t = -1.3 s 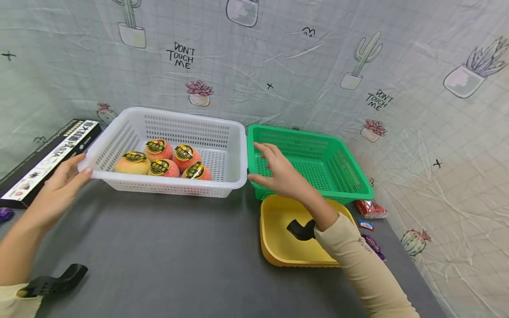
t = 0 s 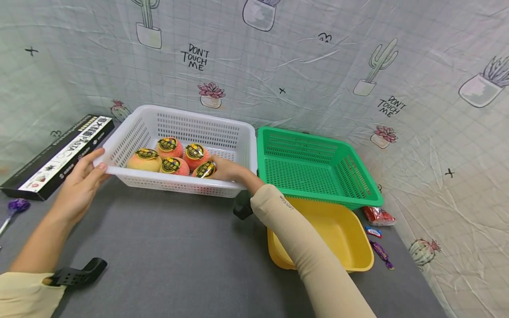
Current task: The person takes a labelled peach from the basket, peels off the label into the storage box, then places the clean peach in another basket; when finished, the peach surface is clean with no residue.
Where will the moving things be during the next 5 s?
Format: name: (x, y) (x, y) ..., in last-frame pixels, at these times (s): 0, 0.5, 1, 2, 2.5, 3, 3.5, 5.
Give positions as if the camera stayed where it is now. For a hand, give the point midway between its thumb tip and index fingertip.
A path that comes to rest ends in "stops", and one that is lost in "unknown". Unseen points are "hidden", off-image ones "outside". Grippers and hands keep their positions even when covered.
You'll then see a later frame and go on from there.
pink-yellow peach: (205, 172) (209, 170) (224, 161) (223, 255) stops
black and gold fruit label: (205, 170) (209, 166) (225, 153) (222, 251) stops
left hand: (102, 155) (103, 155) (102, 157) (173, 216) (205, 249) (213, 249) (211, 251) (216, 251)
right hand: (202, 169) (205, 168) (219, 157) (218, 254) (219, 252) (225, 252) (236, 249) (237, 256)

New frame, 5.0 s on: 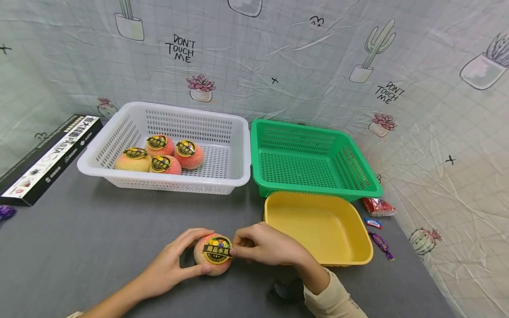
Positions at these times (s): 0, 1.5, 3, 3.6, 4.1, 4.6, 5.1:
black and gold fruit label: (216, 250) (220, 249) (286, 223) (278, 223) stops
right hand: (231, 256) (236, 256) (298, 229) (293, 218) (289, 209) (223, 246) (209, 257)

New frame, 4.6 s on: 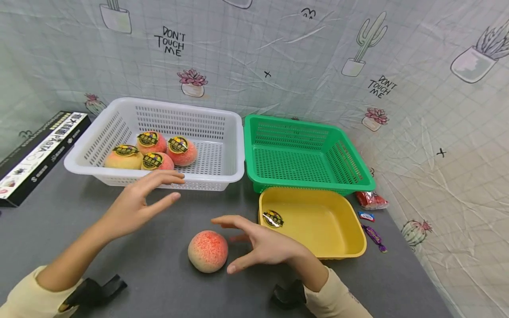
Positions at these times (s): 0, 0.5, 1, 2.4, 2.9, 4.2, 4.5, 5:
pink-yellow peach: (208, 251) (207, 252) (228, 239) (267, 171) stops
pink-yellow peach: (158, 163) (158, 163) (158, 163) (158, 163) (158, 163) (153, 163) (153, 162) (173, 152)
black and gold fruit label: (152, 160) (152, 160) (152, 160) (152, 160) (152, 160) (152, 161) (152, 160) (179, 142)
left hand: (179, 192) (180, 179) (180, 179) (180, 179) (146, 158) (85, 144) stops
right hand: (218, 243) (204, 255) (226, 237) (266, 171) (262, 144) (148, 161) (149, 161) (176, 147)

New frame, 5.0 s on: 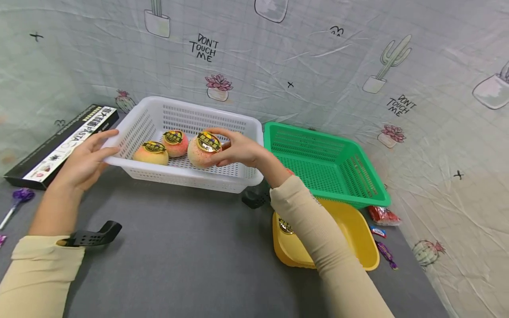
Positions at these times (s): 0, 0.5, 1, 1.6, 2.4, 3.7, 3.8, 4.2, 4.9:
pink-yellow peach: (204, 151) (235, 217) (233, 264) stops
black and gold fruit label: (208, 142) (240, 211) (235, 260) (233, 265) (233, 265) (291, 242) stops
left hand: (118, 136) (120, 136) (108, 130) (214, 226) (223, 257) (224, 257) (223, 257) (224, 257) (205, 201)
right hand: (203, 147) (232, 213) (229, 264) (235, 259) (246, 268) (301, 244) (301, 244) (298, 233) (233, 267)

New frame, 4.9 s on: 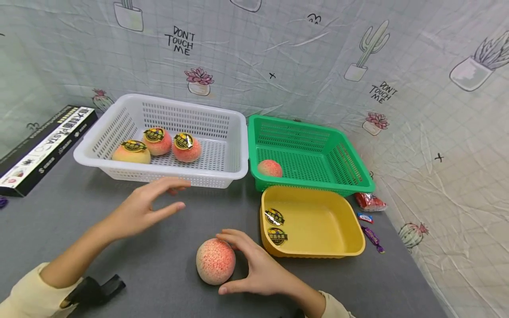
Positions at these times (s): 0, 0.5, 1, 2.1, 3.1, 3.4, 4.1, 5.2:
pink-yellow peach: (216, 261) (215, 262) (236, 246) (293, 172) stops
pink-red peach: (186, 148) (186, 148) (186, 148) (186, 148) (186, 148) (186, 148) (184, 149) (205, 160)
black and gold fruit label: (184, 140) (184, 140) (184, 140) (184, 140) (184, 140) (184, 140) (183, 142) (208, 154)
left hand: (186, 198) (180, 172) (180, 172) (181, 173) (155, 156) (101, 138) (87, 143) (89, 142)
right hand: (217, 262) (209, 265) (232, 249) (292, 171) (276, 144) (233, 134) (178, 145) (198, 163)

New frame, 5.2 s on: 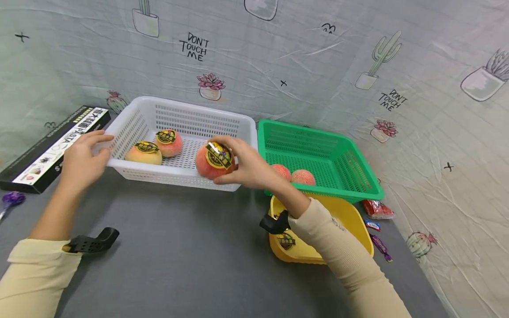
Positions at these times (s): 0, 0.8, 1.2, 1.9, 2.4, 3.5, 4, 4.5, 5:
pink-red peach: (216, 161) (237, 256) (238, 257) (238, 258) (238, 259) hidden (239, 259) stops
black and gold fruit label: (219, 155) (239, 253) (240, 256) (241, 258) (241, 258) (302, 235) stops
left hand: (103, 141) (186, 172) (224, 243) (234, 257) (234, 258) unknown
right hand: (208, 163) (232, 262) (234, 260) (252, 265) (251, 264) (311, 236) (309, 226) (258, 245) (228, 266)

